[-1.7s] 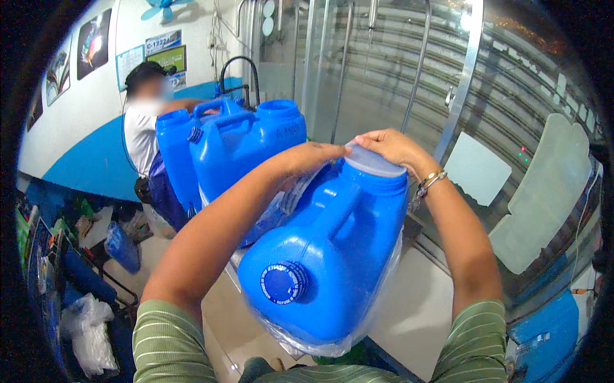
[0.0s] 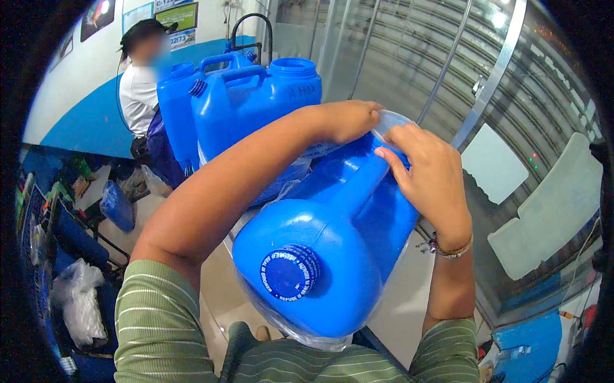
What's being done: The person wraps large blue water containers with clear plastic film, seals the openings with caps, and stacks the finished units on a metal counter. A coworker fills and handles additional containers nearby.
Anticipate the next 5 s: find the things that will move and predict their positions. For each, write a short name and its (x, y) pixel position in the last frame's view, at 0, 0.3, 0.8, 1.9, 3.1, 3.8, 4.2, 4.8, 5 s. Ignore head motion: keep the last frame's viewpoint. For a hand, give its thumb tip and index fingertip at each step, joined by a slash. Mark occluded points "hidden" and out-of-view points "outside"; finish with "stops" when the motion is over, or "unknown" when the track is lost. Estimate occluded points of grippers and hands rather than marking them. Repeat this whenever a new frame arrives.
wide blue screw cap: hidden hidden hidden hidden (401, 132) (461, 178) stops
left hand: (377, 118)/(380, 113) (373, 114)/(374, 108) (367, 120)/(357, 121) (382, 111)/(369, 132) (308, 200)/(325, 159) (273, 318)/(251, 314) (203, 364)/(194, 355) (259, 340)/(230, 298) (255, 288)/(240, 250)
right hand: (384, 151)/(394, 144) (380, 144)/(389, 138) (386, 107)/(382, 118) (453, 25)/(461, 64) (412, 182)/(381, 111) (432, 136)/(409, 99) (489, 218)/(466, 192) (473, 266)/(462, 233) (535, 205)/(505, 160)

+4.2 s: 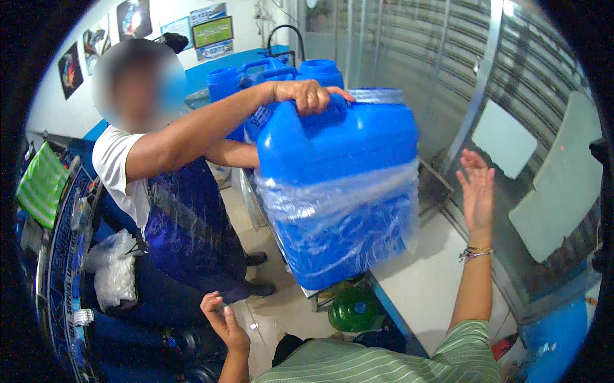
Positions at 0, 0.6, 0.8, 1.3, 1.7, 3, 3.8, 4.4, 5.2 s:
left hand: (229, 308)/(222, 298) (286, 287)/(265, 246) (289, 239)/(279, 211) (303, 259)/(301, 247) (332, 343)/(334, 328) (189, 268)/(195, 267) (199, 233)/(208, 238) (212, 198)/(222, 202) (276, 163)/(289, 146)
right hand: (492, 170)/(470, 151) (482, 213)/(473, 191) (518, 136)/(490, 110) (487, 273)/(477, 255) (348, 357)/(346, 351) (170, 329)/(175, 319) (175, 259)/(182, 251) (263, 134)/(278, 122) (246, 178)/(256, 171)

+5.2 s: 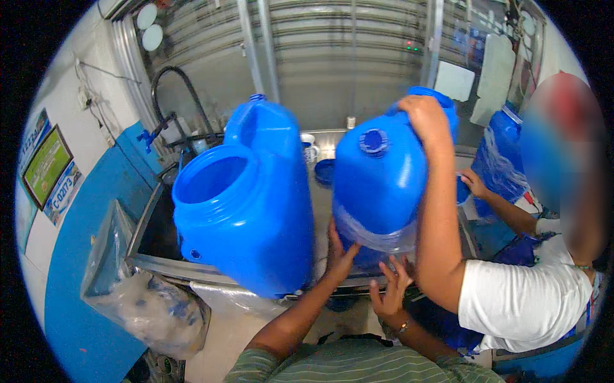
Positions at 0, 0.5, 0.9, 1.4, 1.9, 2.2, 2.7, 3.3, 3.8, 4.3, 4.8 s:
large blue water container with spigot: (251, 206) (251, 206) (290, 213) (312, 200) (278, 221) stops
clear plastic wrapping bag: outside outside outside outside outside outside outside outside outside outside (309, 356)
left hand: (360, 242)/(332, 217) (277, 305)/(221, 267) (288, 302)/(260, 253) (306, 306)/(274, 264) (247, 299)/(246, 278) (273, 304)/(278, 300) (285, 340)/(292, 338) outside outside (280, 373)/outside (243, 325)/(258, 314)
right hand: (372, 282)/(383, 263) (343, 268)/(338, 246) (344, 278)/(339, 263) (338, 294)/(345, 283) (324, 325)/(333, 314) outside outside outside outside outside outside

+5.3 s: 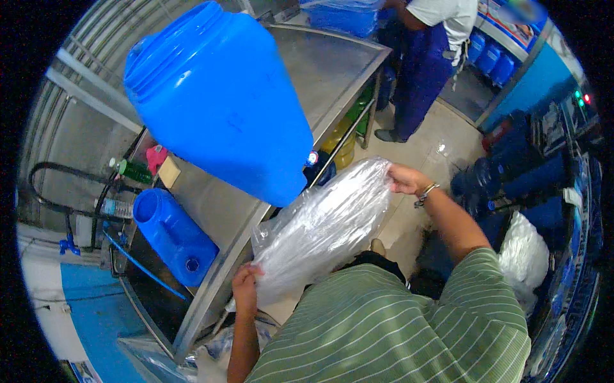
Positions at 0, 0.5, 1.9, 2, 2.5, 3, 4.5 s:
large blue water container with spigot: (221, 103) (221, 103) (238, 99) (237, 99) (398, 193) (475, 262) (414, 223)
clear plastic wrapping bag: (321, 228) (360, 201) (293, 280) (291, 287) (286, 268) (332, 213) (342, 167)
left hand: (251, 275)/(255, 272) (291, 257)/(286, 250) (269, 290)/(263, 259) (271, 287)/(269, 259) (269, 245)/(275, 211) (323, 182)/(334, 154) (302, 239)/(319, 227)
right hand: (376, 172)/(367, 171) (408, 131)/(399, 140) (140, 44)/(157, 36) (161, 54)/(174, 39) (536, 70)/(507, 31) (546, 265)/(564, 220) (489, 248)/(486, 239)

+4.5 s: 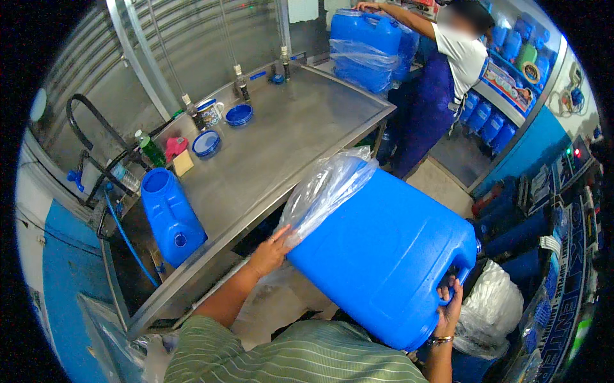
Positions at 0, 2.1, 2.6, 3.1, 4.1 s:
large blue water container with spigot: (384, 254) (352, 272) (343, 255) (367, 226) (408, 218)
clear plastic wrapping bag: (328, 191) (393, 186) (355, 171) (350, 154) (361, 166)
left hand: (281, 252)/(299, 243) (345, 177)/(381, 183) (282, 205)/(304, 197) (266, 211)/(262, 194) (337, 245)/(325, 232)
right hand: (455, 283)/(453, 276) (443, 312)/(434, 319) (432, 299)/(424, 305) (446, 284)/(438, 290) (464, 271)/(458, 278)

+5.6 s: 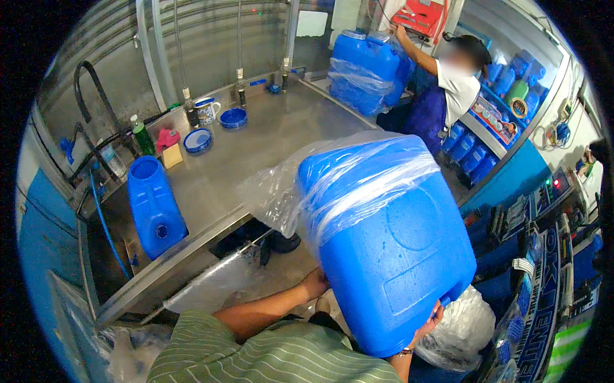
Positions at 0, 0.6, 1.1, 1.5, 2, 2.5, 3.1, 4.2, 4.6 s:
large blue water container with spigot: (389, 239) (388, 249) (373, 274) (386, 270) (383, 261) (384, 233) (379, 230) (392, 228) (354, 139)
clear plastic wrapping bag: (345, 187) (354, 185) (321, 243) (353, 231) (345, 217) (363, 197) (356, 202) (358, 195) (294, 132)
left hand: (336, 280)/(339, 268) (346, 242)/(355, 212) (390, 195)/(391, 194) (418, 208)/(416, 203) (376, 206)/(384, 190) (265, 222)/(281, 220) (298, 217)/(324, 216) (370, 249)/(359, 201) (330, 224)/(304, 143)
right hand: (441, 305)/(433, 312) (444, 309)/(438, 313) (437, 320)/(434, 319) (442, 323)/(439, 321) (440, 309)/(440, 302) (458, 295)/(455, 294) (455, 293)/(450, 298) (460, 266)/(470, 246) (403, 67)/(394, 66)

